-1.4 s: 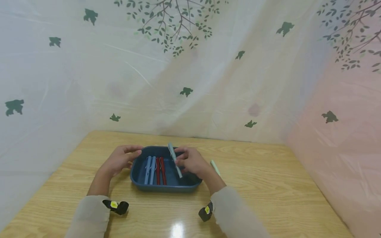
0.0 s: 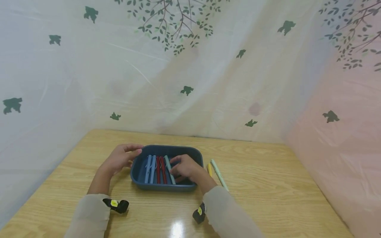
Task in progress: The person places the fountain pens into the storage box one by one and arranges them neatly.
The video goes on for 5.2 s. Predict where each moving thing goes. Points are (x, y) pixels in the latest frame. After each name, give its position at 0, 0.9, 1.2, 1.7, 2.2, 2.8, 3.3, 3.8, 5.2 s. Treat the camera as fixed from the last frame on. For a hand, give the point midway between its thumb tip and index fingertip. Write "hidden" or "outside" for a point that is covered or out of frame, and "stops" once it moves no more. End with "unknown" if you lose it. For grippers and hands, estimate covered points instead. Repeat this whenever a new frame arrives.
right hand: (171, 167) (170, 169) (170, 170) (171, 169) (175, 162) (183, 153) (193, 150) (206, 152) (222, 172)

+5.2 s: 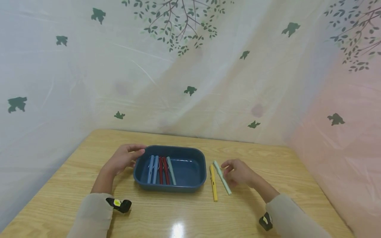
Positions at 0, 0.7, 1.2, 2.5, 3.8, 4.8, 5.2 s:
pale mint fountain pen: (222, 177) (222, 176) (222, 176) (222, 165) (195, 152) (179, 163) (177, 166)
right hand: (224, 172) (221, 174) (220, 174) (220, 163) (194, 151) (178, 162) (177, 165)

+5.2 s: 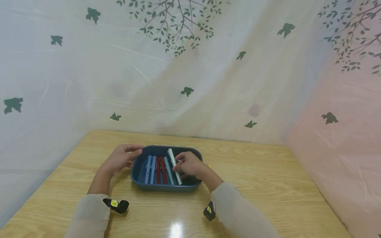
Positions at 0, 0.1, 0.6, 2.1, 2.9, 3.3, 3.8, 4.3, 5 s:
right hand: (174, 165) (174, 166) (174, 170) (173, 172) (175, 169) (178, 164) (186, 157) (195, 156) (209, 162)

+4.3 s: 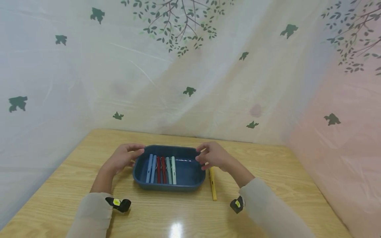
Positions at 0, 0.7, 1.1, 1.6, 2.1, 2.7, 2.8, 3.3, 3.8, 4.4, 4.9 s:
yellow fountain pen: (213, 182) (213, 182) (213, 182) (213, 182) (213, 182) (215, 182) (216, 182) (217, 176) (216, 165) (205, 158) (190, 161)
right hand: (197, 156) (211, 162) (214, 170) (214, 174) (212, 178) (213, 179) (214, 179) (216, 173) (214, 161) (203, 155) (187, 157)

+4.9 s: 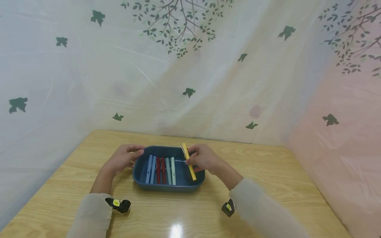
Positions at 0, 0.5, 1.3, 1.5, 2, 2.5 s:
yellow fountain pen: (189, 161) (180, 166) (179, 170) (179, 170) (178, 170) hidden
right hand: (187, 158) (179, 162) (178, 168) stops

